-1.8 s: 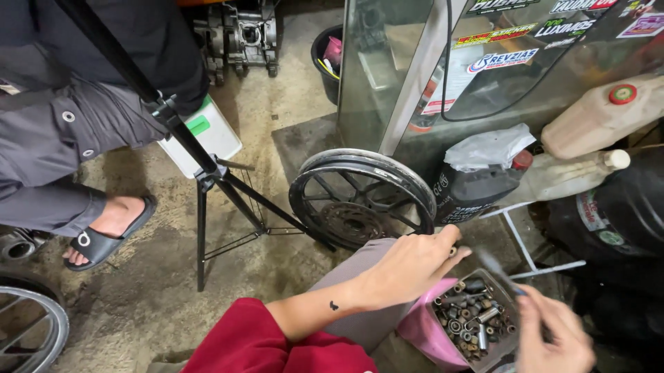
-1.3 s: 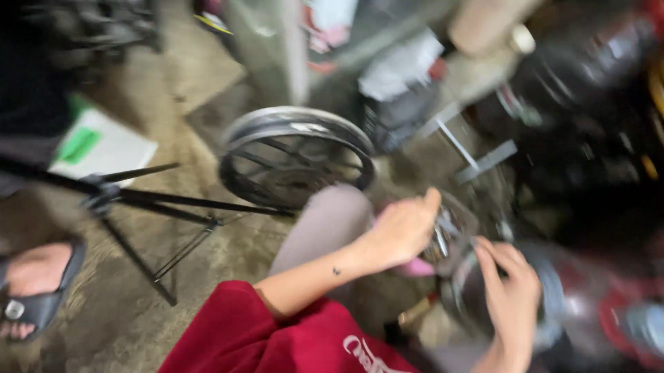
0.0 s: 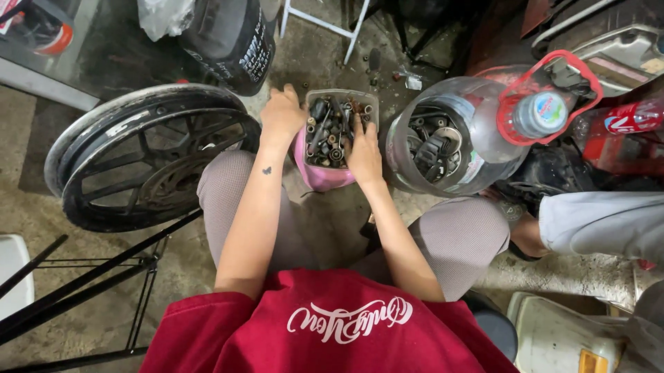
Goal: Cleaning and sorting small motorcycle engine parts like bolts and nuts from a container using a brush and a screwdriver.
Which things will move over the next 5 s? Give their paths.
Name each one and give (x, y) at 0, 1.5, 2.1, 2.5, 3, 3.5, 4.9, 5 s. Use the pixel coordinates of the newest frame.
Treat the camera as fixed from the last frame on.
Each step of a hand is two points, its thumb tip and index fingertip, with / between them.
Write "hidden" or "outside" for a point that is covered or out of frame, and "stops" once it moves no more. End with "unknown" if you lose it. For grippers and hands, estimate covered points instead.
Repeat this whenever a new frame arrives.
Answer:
left hand: (305, 104)/(288, 89) (340, 172)/(340, 148) (338, 165)/(328, 141) (360, 187)/(348, 159) (329, 211)/(314, 199) (300, 158)/(277, 143) (143, 335)/(104, 344) (137, 343)/(88, 351)
right hand: (346, 142)/(357, 117) (364, 137)/(375, 130) (348, 156)/(360, 145) (393, 197)/(400, 185) (381, 219)/(374, 194) (388, 208)/(391, 188) (325, 156)/(340, 131) (293, 167)/(304, 131)

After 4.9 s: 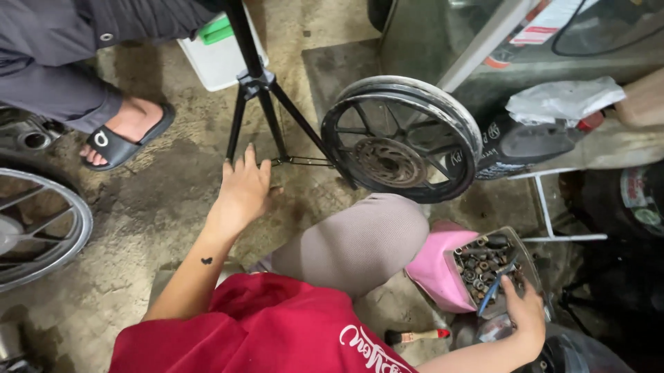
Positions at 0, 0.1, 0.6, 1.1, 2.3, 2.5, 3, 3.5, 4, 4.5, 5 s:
dark grey rag: hidden hidden hidden hidden hidden hidden (53, 132) (276, 211) outside outside (622, 279)
left hand: (282, 190)/(265, 164) (280, 189)/(263, 156) (257, 195)/(236, 162) (224, 202)/(203, 178) (198, 184)/(164, 156) (128, 143)/(45, 104) outside (235, 219)/(224, 200) outside outside (633, 218)/(650, 235)
right hand: (505, 273)/(523, 274) (499, 253)/(522, 246) (294, 191)/(295, 141) (239, 188)/(231, 139) (236, 178)/(224, 133) (238, 176)/(233, 134) (269, 172)/(266, 140) (390, 188)/(373, 153) outside outside (615, 287)/(624, 282)

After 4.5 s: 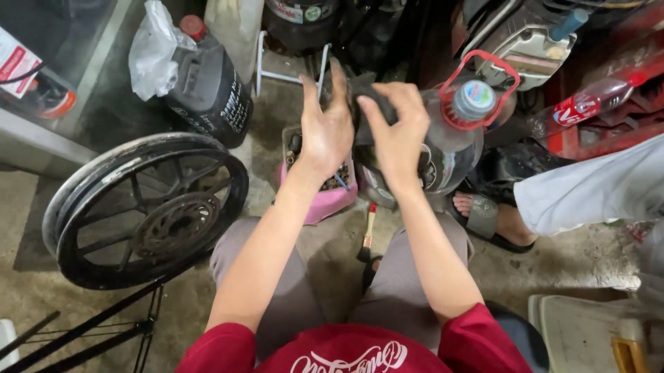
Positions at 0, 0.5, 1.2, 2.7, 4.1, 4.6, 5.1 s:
dark grey rag: (371, 112) (302, 118) (321, 113) (371, 132) (368, 160) (375, 132) (367, 122)
left hand: (303, 73)/(342, 54) (253, 83)/(287, 63) (271, 83)/(315, 67) (349, 94)/(293, 74) (383, 134)/(308, 52) (377, 112)/(322, 61) (364, 113)/(372, 94)
right hand: (363, 97)/(369, 89) (307, 126)/(305, 116) (326, 113)/(321, 102) (381, 107)/(379, 97) (370, 119)/(380, 142) (389, 107)/(380, 130) (371, 121)/(370, 105)

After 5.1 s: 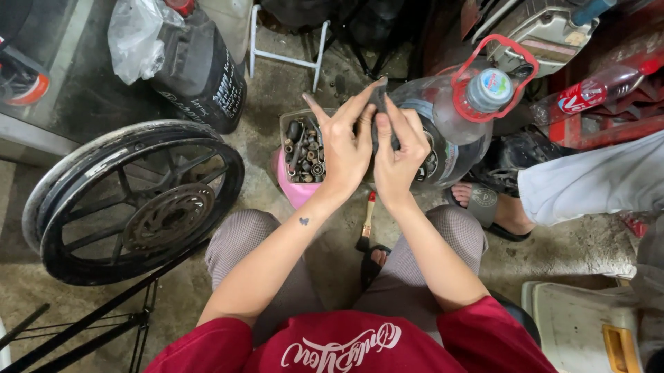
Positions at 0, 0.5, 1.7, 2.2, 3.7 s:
dark grey rag: (378, 114) (353, 120) (363, 121) (365, 139) (376, 161)
left hand: (373, 104)/(383, 82) (340, 92)/(357, 82) (316, 88)/(368, 77) (332, 87)/(379, 84) (398, 129)/(367, 61)
right hand: (382, 113)/(381, 96) (353, 124)/(350, 109) (360, 122)/(358, 108) (373, 116)/(370, 101) (395, 118)/(390, 128)

